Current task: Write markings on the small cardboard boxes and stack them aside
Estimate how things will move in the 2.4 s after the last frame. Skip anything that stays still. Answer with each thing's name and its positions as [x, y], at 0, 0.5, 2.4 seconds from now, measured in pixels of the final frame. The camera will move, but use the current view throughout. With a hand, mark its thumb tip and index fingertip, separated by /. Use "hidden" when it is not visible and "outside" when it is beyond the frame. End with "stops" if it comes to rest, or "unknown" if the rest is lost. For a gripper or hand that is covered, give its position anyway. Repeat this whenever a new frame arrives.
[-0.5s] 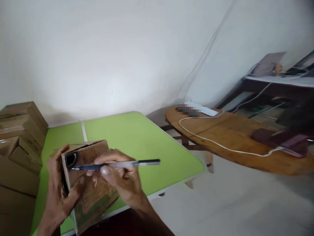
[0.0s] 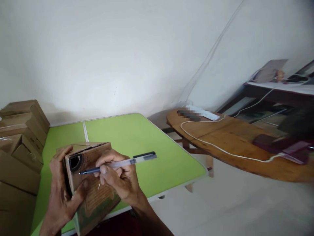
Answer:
small printed cardboard box: [91, 185] [86, 181] [109, 129]
black pen: [118, 164] [151, 127] [136, 152]
left hand: [82, 175]/[72, 150] [77, 175]/[65, 150] [93, 130]/[92, 125]
right hand: [98, 167]/[95, 169] [131, 125]/[123, 128] [129, 129]/[142, 111]

